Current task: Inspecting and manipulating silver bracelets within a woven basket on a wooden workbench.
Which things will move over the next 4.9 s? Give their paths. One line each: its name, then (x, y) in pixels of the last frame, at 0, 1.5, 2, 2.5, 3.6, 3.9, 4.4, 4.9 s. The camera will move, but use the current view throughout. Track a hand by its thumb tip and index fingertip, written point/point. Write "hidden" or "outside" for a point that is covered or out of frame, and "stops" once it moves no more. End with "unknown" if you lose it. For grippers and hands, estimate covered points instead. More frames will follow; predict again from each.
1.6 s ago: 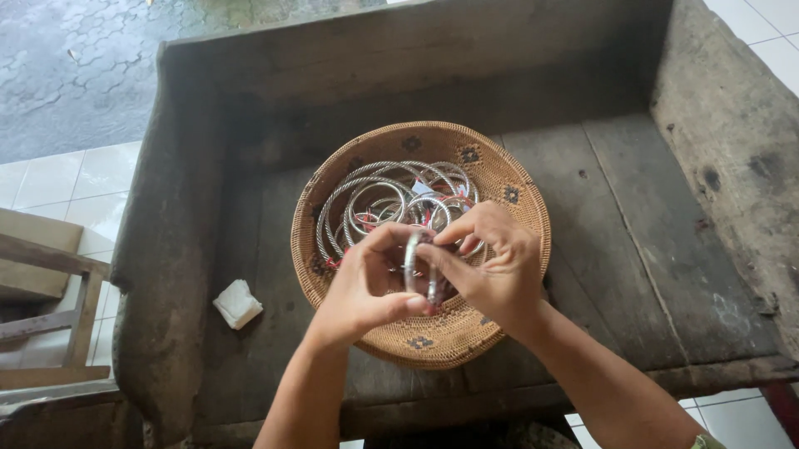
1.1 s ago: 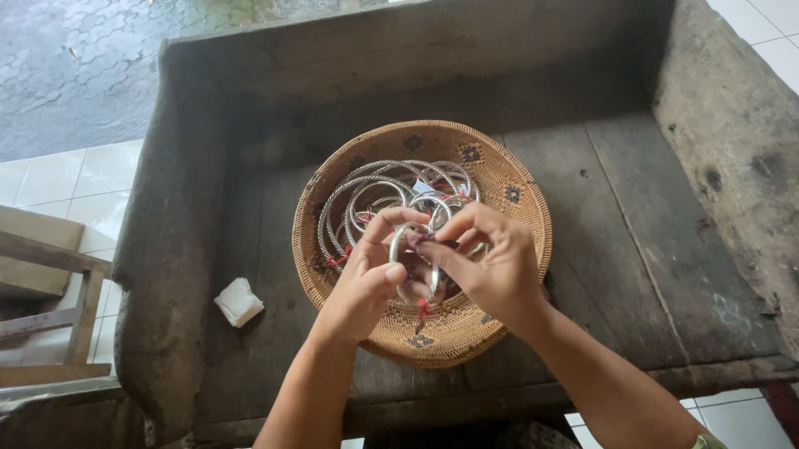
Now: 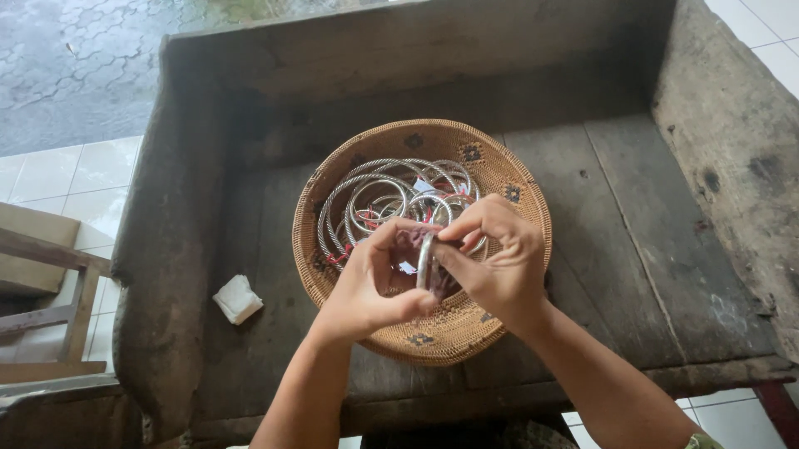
silver bangle with red tag string: (427, 264) (418, 265) (426, 259) (422, 256) (448, 241) (441, 253) (430, 268) (436, 263)
small purple polishing cloth: (432, 239) (425, 250) (432, 242) (428, 240) (452, 223) (447, 236) (435, 239) (435, 242)
left hand: (440, 309)/(437, 238) (437, 295)/(416, 227) (443, 313)/(419, 206) (434, 304)/(427, 220) (458, 309)/(419, 191) (449, 283)/(437, 217) (453, 311)/(430, 216) (430, 278)/(440, 233)
right hand: (425, 244)/(445, 242) (427, 257)/(439, 255) (425, 247)/(435, 232) (426, 240)/(437, 238) (444, 222)/(460, 222) (430, 237)/(447, 236) (424, 243)/(443, 239) (424, 249)/(440, 241)

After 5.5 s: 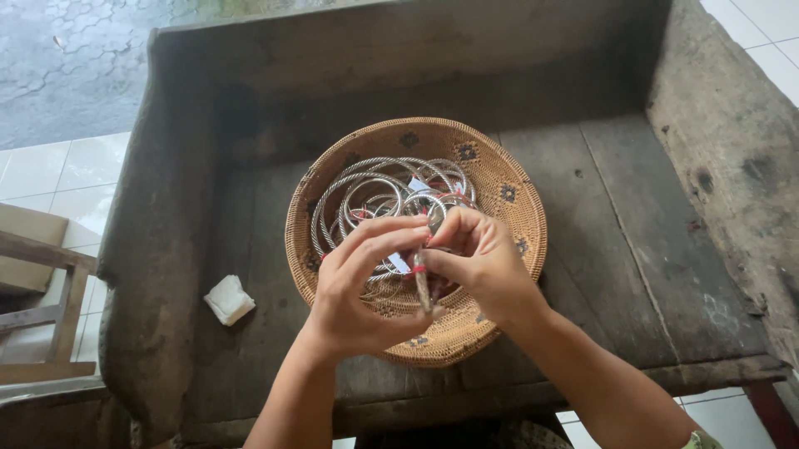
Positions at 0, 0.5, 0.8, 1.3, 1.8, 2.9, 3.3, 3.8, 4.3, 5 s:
silver bangle with red tag string: (424, 272) (421, 273) (421, 271) (422, 265) (433, 237) (428, 274) (429, 272) (431, 265) (419, 269) (386, 236)
small purple polishing cloth: (432, 247) (431, 244) (432, 243) (434, 241) (452, 214) (431, 248) (435, 239) (430, 243) (426, 246) (441, 226)
left hand: (438, 300)/(425, 234) (436, 332)/(427, 228) (430, 314)/(437, 236) (411, 276)/(432, 225) (407, 242)/(420, 197) (440, 330)/(431, 208) (454, 326)/(431, 215) (440, 289)/(439, 239) (440, 323)/(426, 218) (361, 225)/(414, 195)
right hand: (415, 256)/(436, 249) (416, 256)/(437, 245) (422, 253)/(443, 242) (426, 245)/(444, 239) (439, 219)/(461, 219) (422, 258)/(446, 245) (421, 251)/(445, 241) (415, 253)/(428, 252) (417, 255)/(439, 244) (443, 219)/(458, 213)

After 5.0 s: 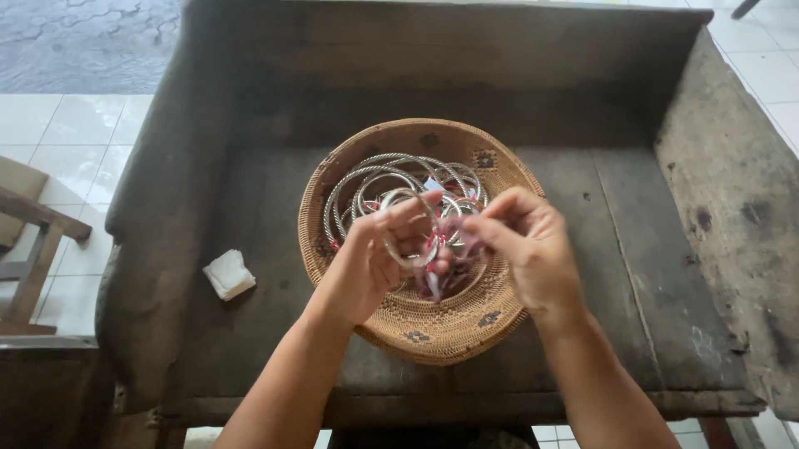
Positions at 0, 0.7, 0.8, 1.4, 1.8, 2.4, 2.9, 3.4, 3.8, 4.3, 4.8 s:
silver bangle with red tag string: (408, 229) (441, 261) (447, 265) (457, 264) (453, 258) (442, 250) (442, 265) (447, 256) (442, 258) (446, 263) (457, 258)
small purple polishing cloth: (459, 228) (429, 247) (432, 248) (440, 249) (447, 238) (435, 220) (429, 241) (443, 228) (441, 233) (443, 235) (452, 221)
left hand: (389, 215)/(437, 194) (459, 293)/(465, 227) (462, 301)/(465, 234) (466, 299)/(463, 238) (468, 301)/(466, 219) (459, 292)/(450, 225) (461, 284)/(453, 256) (463, 300)/(449, 215) (454, 281)/(443, 248) (464, 311)/(449, 255) (471, 302)/(431, 175)
right hand: (463, 221)/(478, 217) (441, 251)/(429, 234) (450, 248)/(438, 236) (450, 253)/(446, 240) (447, 252)/(454, 235) (447, 239)/(437, 212) (435, 270)/(431, 242) (440, 231)/(445, 212) (448, 240)/(445, 226) (451, 249)/(446, 228) (453, 228)/(456, 211)

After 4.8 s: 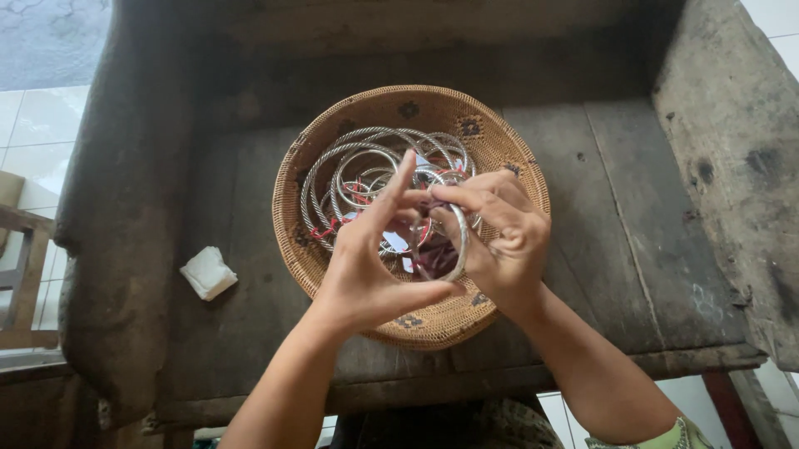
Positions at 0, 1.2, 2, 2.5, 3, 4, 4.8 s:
silver bangle with red tag string: (441, 242) (440, 237) (431, 245) (439, 247) (428, 247) (421, 242) (426, 251)
small purple polishing cloth: (433, 202) (438, 208) (443, 208) (429, 206) (439, 209) (456, 193) (426, 215)
left hand: (460, 287)/(405, 153) (446, 291)/(442, 194) (441, 265)/(441, 222) (452, 292)/(411, 155) (441, 267)/(442, 238) (413, 267)/(437, 219) (436, 306)/(429, 219)
right hand: (435, 209)/(436, 190) (431, 204)/(433, 193) (439, 224)/(427, 213) (425, 218)/(427, 199) (433, 227)/(423, 219) (455, 207)/(452, 188) (432, 228)/(423, 213)

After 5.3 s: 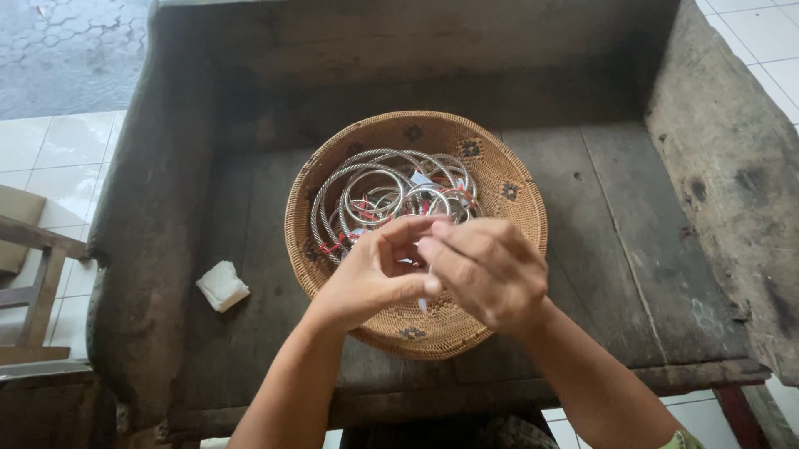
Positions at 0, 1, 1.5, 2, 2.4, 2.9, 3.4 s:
silver bangle with red tag string: (431, 259) (440, 262) (406, 229) (414, 234) (431, 248) (432, 257) (424, 254)
small purple polishing cloth: (438, 229) (438, 226) (462, 191) (456, 207) (433, 225) (437, 228) (428, 232)
left hand: (450, 293)/(447, 221) (447, 320)/(450, 234) (420, 281)/(407, 172) (428, 289)/(418, 187) (452, 295)/(438, 206) (439, 307)/(445, 233) (437, 297)/(430, 209)
right hand: (426, 261)/(416, 249) (431, 236)/(443, 234) (447, 209)/(471, 196) (457, 218)/(461, 190) (428, 231)/(442, 226) (430, 231)/(440, 232) (427, 238)/(431, 237)

